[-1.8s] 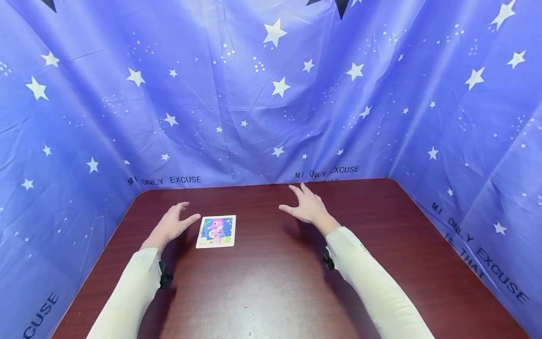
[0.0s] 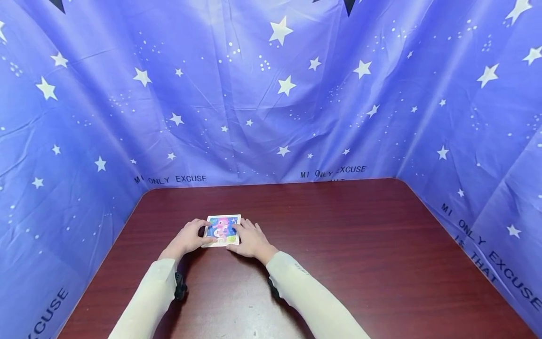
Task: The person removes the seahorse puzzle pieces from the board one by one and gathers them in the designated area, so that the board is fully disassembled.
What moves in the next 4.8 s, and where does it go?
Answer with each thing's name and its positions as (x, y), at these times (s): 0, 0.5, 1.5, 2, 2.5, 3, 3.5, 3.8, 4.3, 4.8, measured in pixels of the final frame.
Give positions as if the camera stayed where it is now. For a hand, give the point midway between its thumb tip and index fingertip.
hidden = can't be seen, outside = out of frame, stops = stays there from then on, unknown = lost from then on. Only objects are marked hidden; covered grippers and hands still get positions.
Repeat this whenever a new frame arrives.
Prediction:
seahorse puzzle board: (222, 231) (222, 231) (237, 229) (251, 228) (261, 229) (269, 230) (273, 230) stops
blue puzzle piece: (233, 221) (233, 221) (247, 220) (261, 219) (269, 220) (277, 219) (282, 220) stops
left hand: (216, 233) (215, 235) (229, 234) (244, 232) (253, 234) (262, 235) (267, 236) stops
right hand: (233, 237) (233, 238) (248, 236) (262, 235) (272, 236) (281, 236) (287, 237) stops

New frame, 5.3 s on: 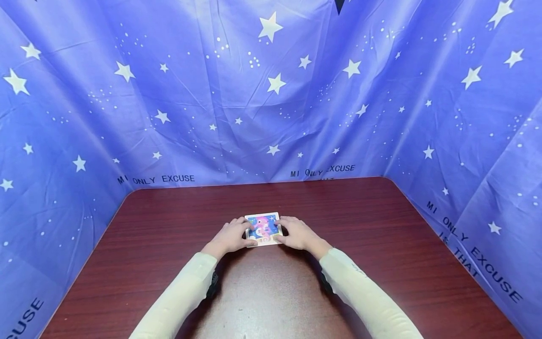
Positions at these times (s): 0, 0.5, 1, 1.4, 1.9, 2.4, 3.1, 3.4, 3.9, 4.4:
right hand: (278, 231) (279, 223) stops

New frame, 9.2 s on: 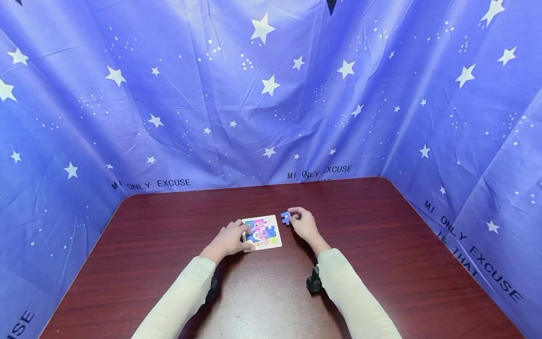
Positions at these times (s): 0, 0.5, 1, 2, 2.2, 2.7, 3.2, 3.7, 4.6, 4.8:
blue puzzle piece: (285, 218) (289, 217) (293, 216) (301, 214) (304, 214) (310, 213) (318, 213) (323, 211) (332, 211) (333, 211)
right hand: (294, 215) (297, 215) (301, 213) (309, 212) (312, 211) (318, 211) (326, 210) (332, 209) (342, 208) (343, 208)

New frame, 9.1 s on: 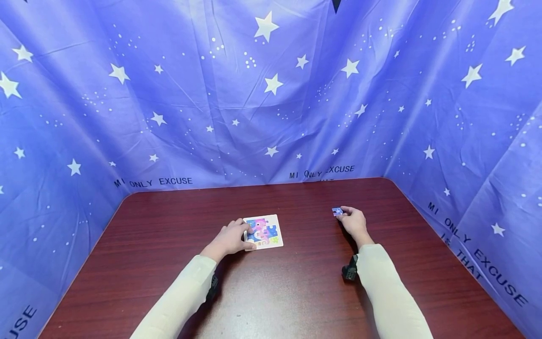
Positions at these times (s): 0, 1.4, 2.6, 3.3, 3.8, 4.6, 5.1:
right hand: (345, 212) (345, 213) (335, 212) (309, 214) (293, 216) (277, 219) (272, 223)

